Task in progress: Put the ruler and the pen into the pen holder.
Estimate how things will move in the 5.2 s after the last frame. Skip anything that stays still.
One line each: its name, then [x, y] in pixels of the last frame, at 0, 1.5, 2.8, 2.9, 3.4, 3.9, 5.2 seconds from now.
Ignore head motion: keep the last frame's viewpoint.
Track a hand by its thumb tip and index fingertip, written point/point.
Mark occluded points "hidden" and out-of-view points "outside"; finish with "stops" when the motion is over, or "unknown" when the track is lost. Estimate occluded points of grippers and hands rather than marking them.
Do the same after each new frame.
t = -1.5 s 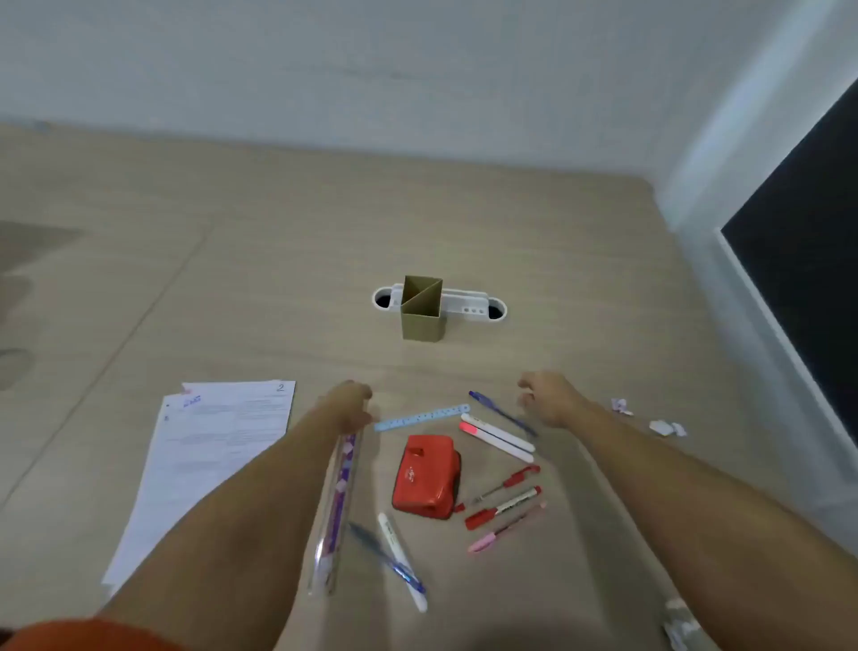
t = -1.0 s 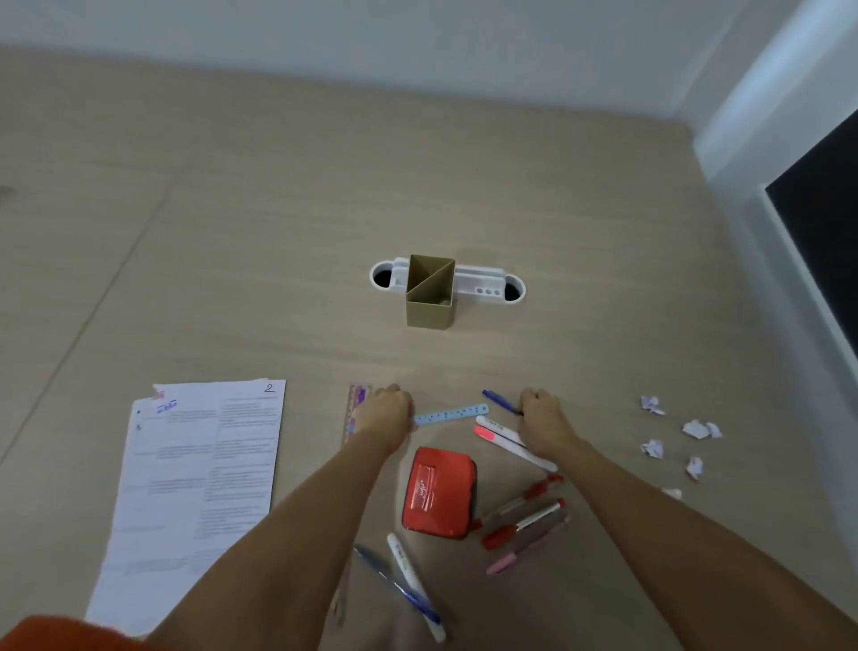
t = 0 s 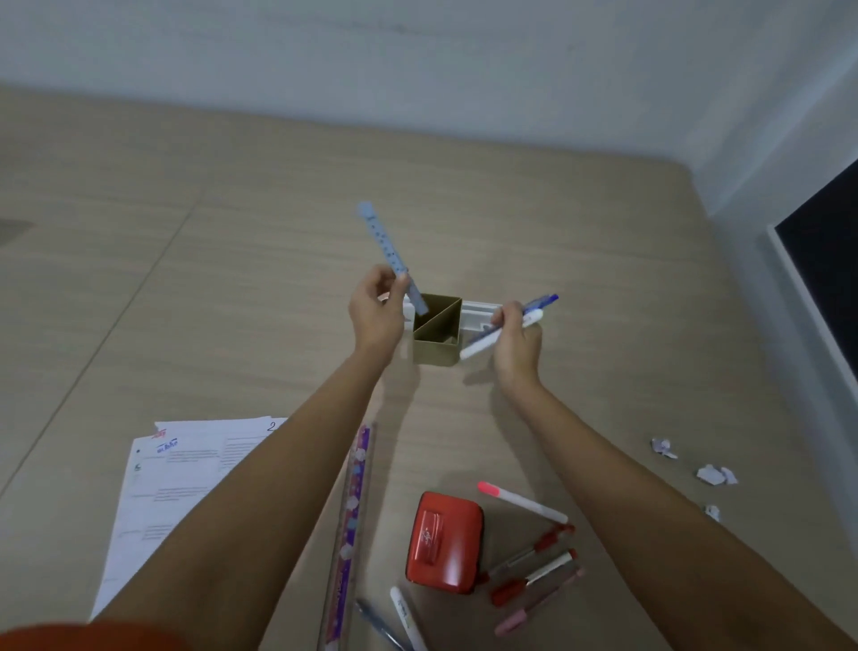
small light blue ruler: [393, 258] [456, 295] [456, 295] [456, 295] [456, 295] hidden hidden
blue pen and white marker: [509, 326] [454, 336] stops
blue pen and white highlighter: [398, 624] outside [399, 264] [407, 273] [423, 298] [418, 331] [418, 331]
pink-capped highlighter and red pen: [523, 505] [524, 521] [486, 310] [478, 316] [448, 317] stops
red marker and pink pen: [536, 588] [536, 588] [536, 588] [536, 588] [536, 588] [530, 593] [441, 451]
left hand: [401, 273]/[405, 277] outside/[436, 630] [405, 268]/[402, 254] [416, 278]/[412, 266] [433, 305]/[428, 300] [416, 393]/[399, 364] [355, 567]/[334, 544]
right hand: [505, 306]/[494, 328] [524, 533]/[520, 522] [480, 289]/[470, 304] [463, 301]/[460, 310] [476, 318]/[478, 326] [547, 577]/[532, 562] [437, 457]/[461, 478]

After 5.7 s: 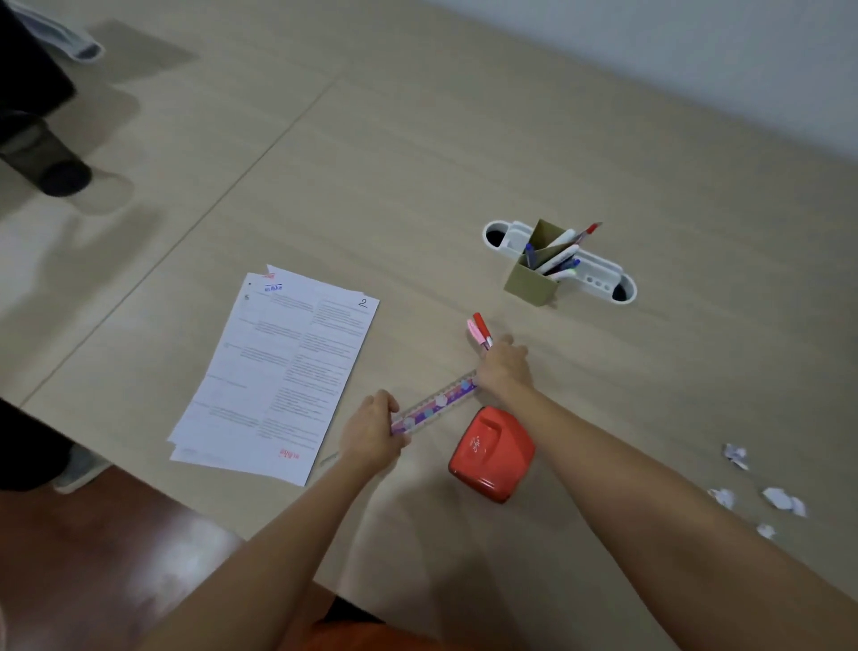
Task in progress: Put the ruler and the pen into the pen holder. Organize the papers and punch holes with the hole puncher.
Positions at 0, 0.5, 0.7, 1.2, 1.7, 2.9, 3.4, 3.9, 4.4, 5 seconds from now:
red marker and pink pen: [481, 334] [509, 296] [641, 235] [612, 259] [573, 260] [560, 265] stops
long purple patterned ruler: [409, 421] [431, 395] [452, 265] [525, 136] [548, 184] [539, 205] stops
stack of printed papers: [279, 375] [279, 375] [279, 375] [279, 375] [279, 375] [308, 405] [330, 290] [361, 294] [357, 340] [369, 412]
red hole puncher: [492, 454] [492, 454] [492, 454] [492, 454] [492, 454] [492, 454] [492, 454] [492, 454] [492, 454] [473, 443]
left hand: [406, 436]/[394, 414] [419, 412]/[416, 402] [440, 299]/[433, 302] [533, 180]/[531, 184] [540, 224]/[535, 221] [266, 393]/[254, 366] [272, 281]/[276, 252] [313, 303]/[305, 276] [308, 323]/[322, 310] [328, 390]/[339, 382]
right hand: [489, 353]/[499, 350] [500, 304]/[498, 323] [611, 240]/[590, 269] [593, 240]/[580, 253] [550, 253]/[568, 252] [342, 398]/[341, 393] [377, 316]/[375, 297] [396, 337]/[409, 308] [432, 356]/[429, 362] [508, 411]/[488, 427]

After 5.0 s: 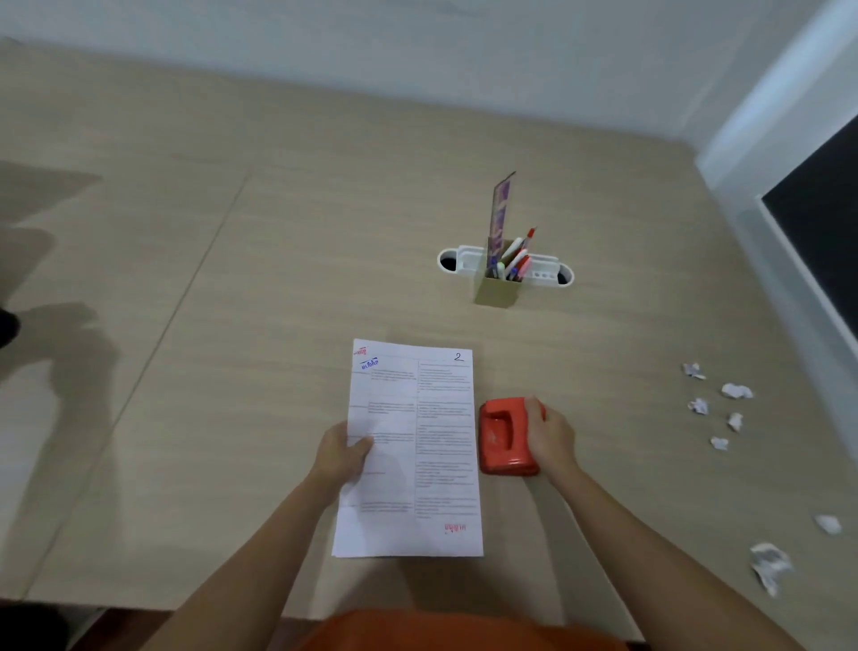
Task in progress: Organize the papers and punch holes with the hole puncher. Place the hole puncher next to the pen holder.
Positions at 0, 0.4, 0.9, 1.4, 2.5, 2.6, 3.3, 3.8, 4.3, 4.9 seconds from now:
stack of printed papers: [410, 447] [412, 445] [420, 444] [419, 442] [346, 366] [351, 353] [351, 313] [343, 311] stops
red hole puncher: [511, 436] [497, 436] [496, 437] [494, 438] [486, 432] [486, 432] [486, 432] [486, 432] [453, 362] [437, 288]
left hand: [367, 442]/[371, 432] [369, 435]/[370, 425] [376, 432]/[377, 423] [376, 433]/[378, 422] [296, 364]/[298, 358] [294, 369]/[298, 363] [290, 328]/[293, 311] [409, 404]/[404, 407] [458, 368]/[447, 379] [431, 290]/[411, 307]
right hand: [531, 397]/[517, 419] [510, 394]/[494, 413] [508, 397]/[496, 416] [517, 401]/[525, 399] [412, 411]/[409, 427] [412, 395]/[405, 405] [390, 345]/[399, 340] [508, 374]/[511, 400] [489, 375]/[485, 374] [460, 326]/[447, 318]

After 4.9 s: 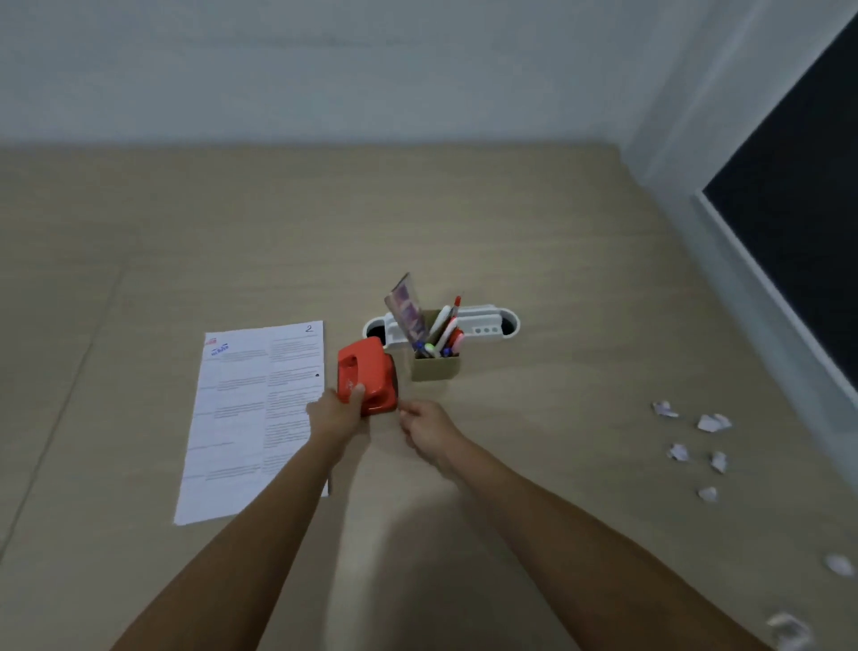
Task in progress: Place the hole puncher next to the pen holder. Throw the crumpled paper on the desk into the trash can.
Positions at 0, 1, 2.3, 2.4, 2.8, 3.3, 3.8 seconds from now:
crumpled paper scraps: [696, 428] [696, 428] [673, 408] [656, 408] [612, 434] [662, 553] outside
crumpled paper pieces: [791, 630] [818, 610] [725, 472] [727, 467] [708, 455] [803, 637] outside
left hand: [359, 384]/[342, 403] [727, 508]/[711, 476] [685, 413]/[672, 408] [664, 413]/[655, 408] [627, 436]/[623, 445] [684, 563]/[705, 584] outside
right hand: [402, 418]/[386, 409] [805, 601]/[800, 572] [721, 463]/[752, 441] [713, 458]/[739, 421] [718, 443]/[715, 454] [813, 622]/outside outside

